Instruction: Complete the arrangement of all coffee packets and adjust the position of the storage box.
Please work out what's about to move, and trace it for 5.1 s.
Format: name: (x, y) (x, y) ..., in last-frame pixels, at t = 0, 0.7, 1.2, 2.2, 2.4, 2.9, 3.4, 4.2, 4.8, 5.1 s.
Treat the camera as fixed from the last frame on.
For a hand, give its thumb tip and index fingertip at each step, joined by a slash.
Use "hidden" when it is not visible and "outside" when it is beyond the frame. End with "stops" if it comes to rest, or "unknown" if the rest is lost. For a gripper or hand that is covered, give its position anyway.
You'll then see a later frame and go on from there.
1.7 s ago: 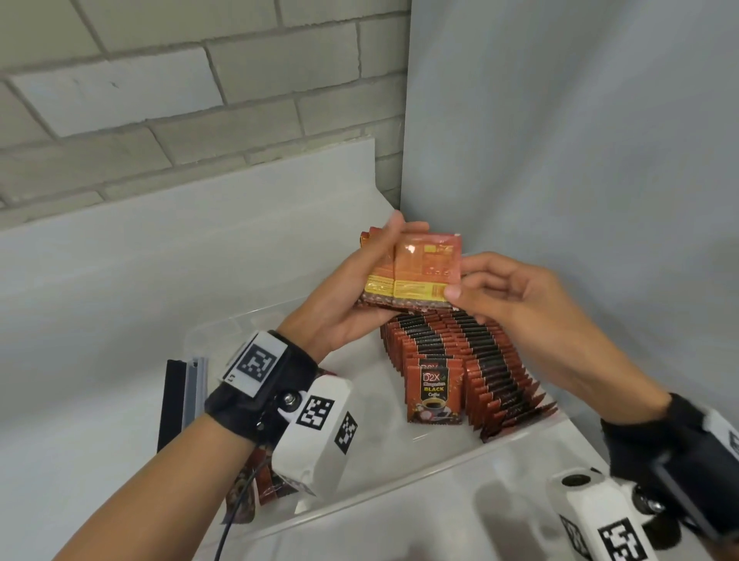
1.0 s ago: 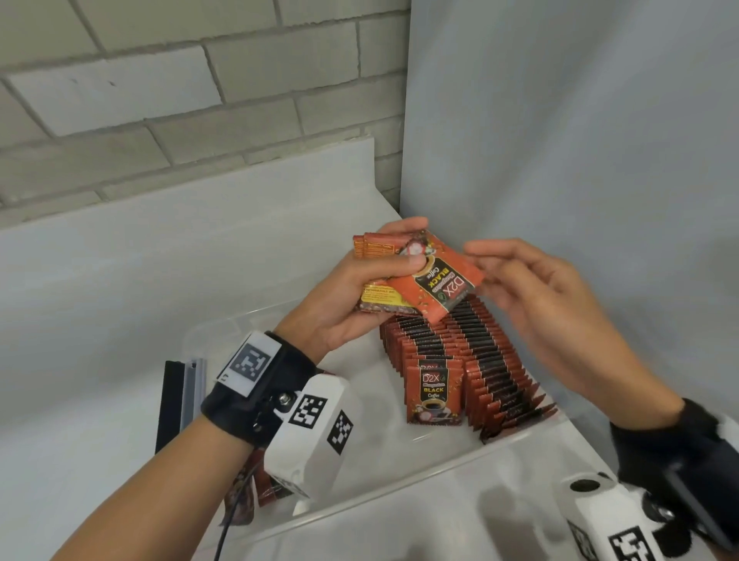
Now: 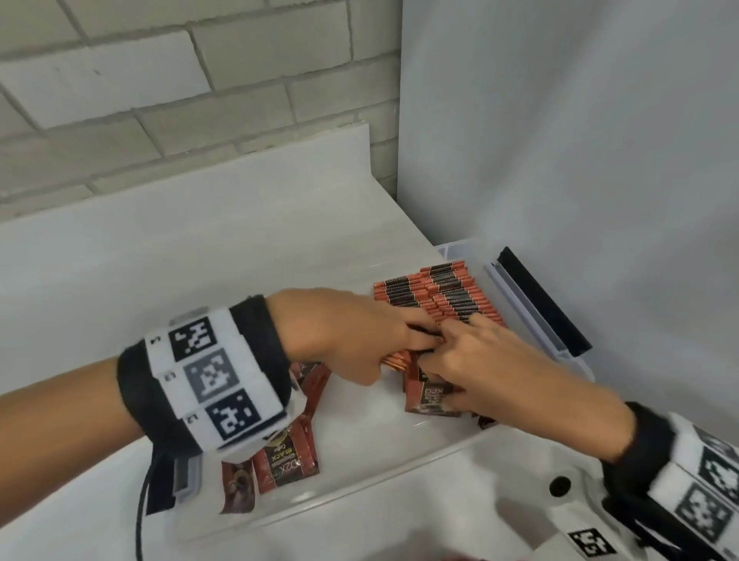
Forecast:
small stack of red coffee packets: (396, 360) (355, 349) (360, 342) (381, 378) (376, 377) (380, 393) (377, 382) (378, 394) (408, 299) (392, 298)
red D2X coffee packet: (427, 391) (420, 377) (414, 372) (422, 377) (425, 378) (437, 376) stops
left hand: (375, 351)/(450, 342) (385, 356)/(396, 348) (385, 347)/(404, 331) (407, 388)/(425, 373) (403, 386)/(420, 370) (411, 397)/(431, 378) (405, 388)/(422, 369) (407, 403)/(427, 387) (442, 302)/(451, 291) (423, 232)/(445, 245)
right hand: (430, 385)/(419, 364) (441, 365)/(423, 350) (421, 391)/(424, 392) (429, 390)/(420, 389) (433, 376)/(427, 388) (445, 350)/(421, 297) (429, 401)/(434, 419) (433, 393)/(438, 408) (441, 312)/(436, 299) (435, 304)/(435, 282)

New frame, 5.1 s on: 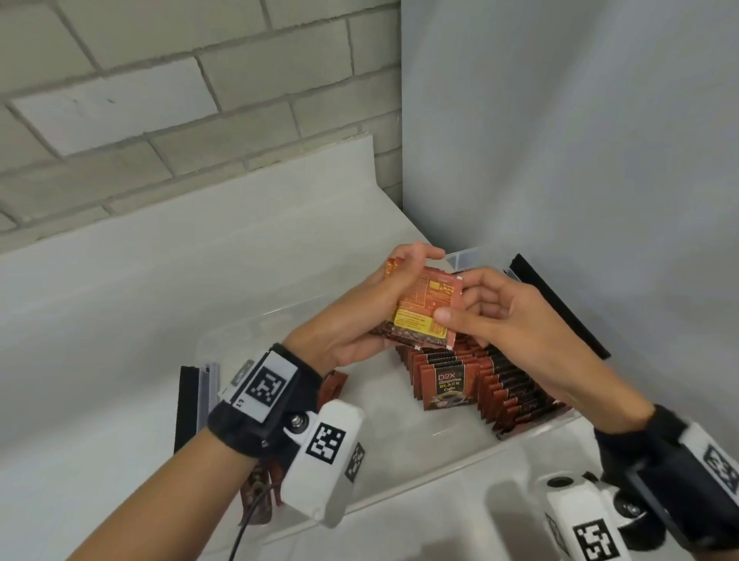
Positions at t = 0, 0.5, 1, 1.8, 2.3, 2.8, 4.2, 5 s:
small stack of red coffee packets: (398, 310) (398, 302) (376, 274) (376, 270) (377, 271) (389, 278) (380, 275) (383, 275)
red D2X coffee packet: (430, 307) (440, 311) (433, 274) (444, 390) (444, 392) (443, 400) stops
red D2X coffee packet: hidden hidden hidden hidden hidden hidden (432, 291) (447, 374)
left hand: (426, 244)/(450, 255) (438, 281)/(437, 267) (419, 272)/(409, 230) (391, 232)/(395, 229) (395, 235)/(398, 229) (407, 257)/(414, 227) (430, 272)/(422, 228) (403, 256)/(413, 227)
right hand: (441, 315)/(440, 292) (449, 313)/(441, 292) (449, 297)/(436, 293) (469, 393)/(469, 391) (465, 394)/(461, 385) (446, 362)/(452, 347) (461, 307)/(442, 286) (464, 371)/(466, 374)

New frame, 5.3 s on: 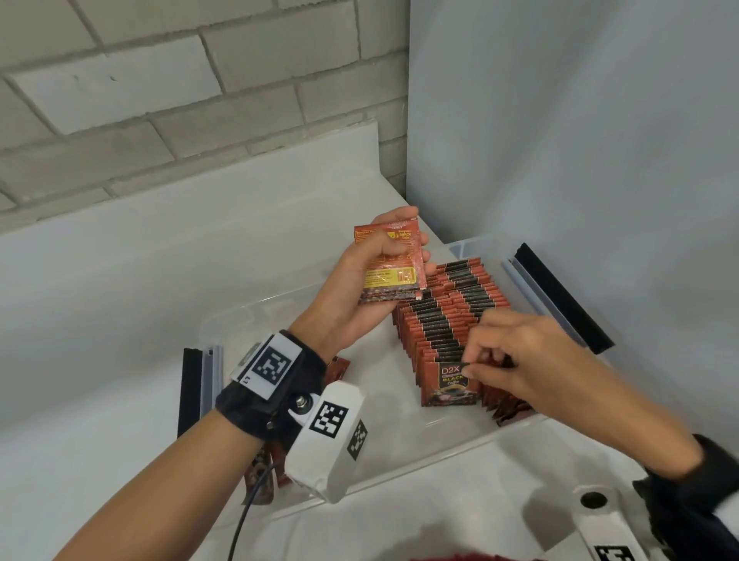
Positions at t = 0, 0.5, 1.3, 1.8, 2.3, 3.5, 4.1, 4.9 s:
small stack of red coffee packets: (389, 261) (398, 262) (405, 282) (403, 279) (387, 261) (390, 259) (395, 261) hidden
red D2X coffee packet: (449, 383) (451, 387) (451, 406) (451, 406) (451, 406) hidden hidden hidden
red D2X coffee packet: hidden hidden (456, 245) (463, 287) (455, 257) (454, 386) (457, 394) (457, 394)
left hand: (408, 247)/(422, 212) (428, 253)/(430, 211) (391, 199)/(451, 236) (445, 266)/(449, 237) (430, 258)/(429, 212) (419, 247)/(420, 213) (424, 248)/(421, 238) (446, 271)/(459, 266)
right hand: (462, 378)/(464, 377) (461, 381)/(465, 372) (470, 272)/(475, 258) (471, 279)/(468, 249) (478, 272)/(467, 265) (456, 389)/(472, 374) (448, 323)/(454, 302) (464, 272)/(445, 255)

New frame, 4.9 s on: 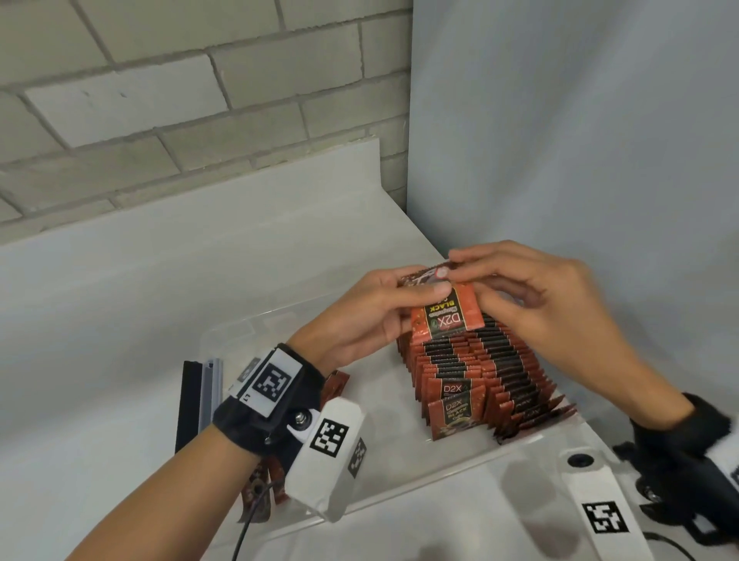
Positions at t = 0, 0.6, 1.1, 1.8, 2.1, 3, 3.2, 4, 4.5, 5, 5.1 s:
red D2X coffee packet: (443, 305) (453, 294) (450, 413) (454, 422) (441, 414) (443, 407) (444, 407) (456, 415) stops
left hand: (446, 287)/(459, 282) (428, 240)/(438, 256) (411, 368)/(468, 370) (364, 366)/(388, 348) (381, 416)/(410, 393) (424, 376)/(451, 323) (401, 375)/(411, 326) (428, 436)/(474, 400) (403, 377)/(436, 348) (396, 366)/(419, 334) (397, 374)/(432, 344)
right hand: (465, 289)/(446, 272) (482, 316)/(473, 307) (467, 433)/(475, 414) (462, 403)/(451, 412) (440, 424)/(467, 451) (439, 398)/(472, 437) (444, 402)/(483, 437) (459, 425)/(434, 358) (429, 369)/(425, 318) (437, 327)/(424, 291) (441, 331)/(425, 291)

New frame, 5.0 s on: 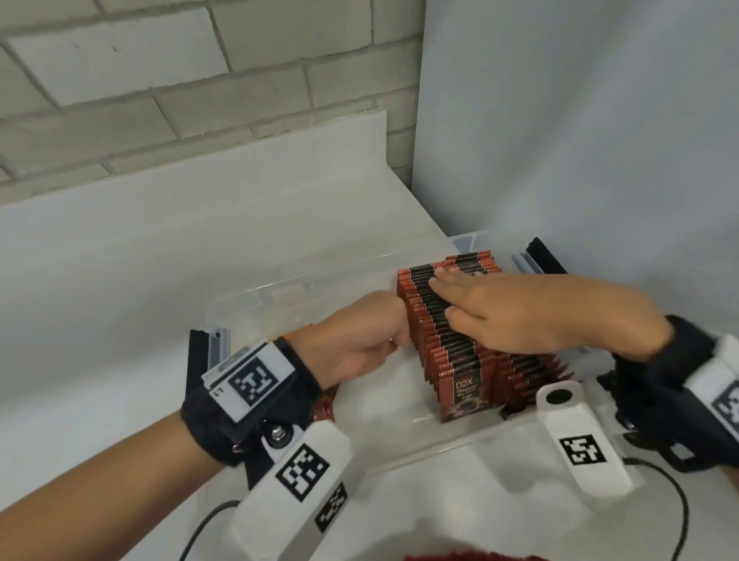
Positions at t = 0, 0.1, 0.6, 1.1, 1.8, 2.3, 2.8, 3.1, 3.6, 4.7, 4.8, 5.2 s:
loose bunch of red coffee packets: (323, 403) (323, 403) (323, 403) (323, 403) (298, 406) (296, 432) (302, 436) (303, 434) (355, 306) (360, 200) stops
left hand: (399, 345)/(424, 312) (399, 352)/(437, 323) (412, 406)/(453, 368) (399, 396)/(430, 366) (297, 366)/(316, 338) unknown
right hand: (442, 306)/(430, 269) (447, 310)/(431, 270) (470, 362)/(435, 350) (474, 352)/(452, 349) (304, 385)/(319, 336) (283, 435)/(296, 411) (264, 448)/(291, 433) (290, 437)/(282, 430) (353, 299)/(326, 267) (388, 173)/(381, 166) (385, 183)/(378, 172) (392, 192)/(392, 180)

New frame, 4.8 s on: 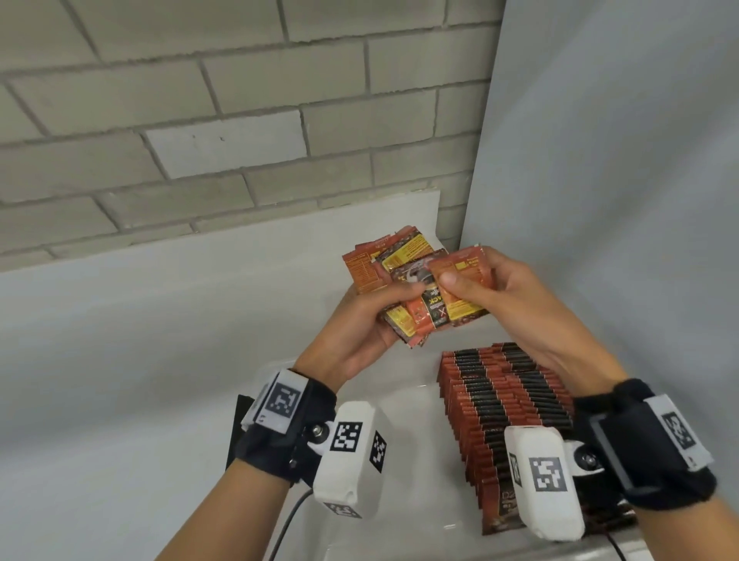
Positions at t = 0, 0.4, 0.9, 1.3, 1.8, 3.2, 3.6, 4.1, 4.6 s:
loose bunch of red coffee packets: (417, 286) (417, 282) (428, 292) (440, 286) (431, 285) (449, 274) (433, 276) (422, 283) (421, 286)
left hand: (427, 286)/(431, 260) (406, 261)/(417, 251) (427, 270)/(433, 254) (421, 277)/(420, 242) (426, 281)/(423, 253) (412, 288)/(429, 268) (405, 258)/(415, 251) (408, 268)/(448, 259) (436, 298)/(464, 275)
right hand: (443, 274)/(436, 259) (448, 279)/(448, 267) (450, 281)/(448, 261) (476, 257)/(462, 255) (447, 279)/(436, 270) (470, 260)/(462, 247) (450, 274)/(443, 253) (441, 263)/(422, 247) (431, 262)/(455, 212)

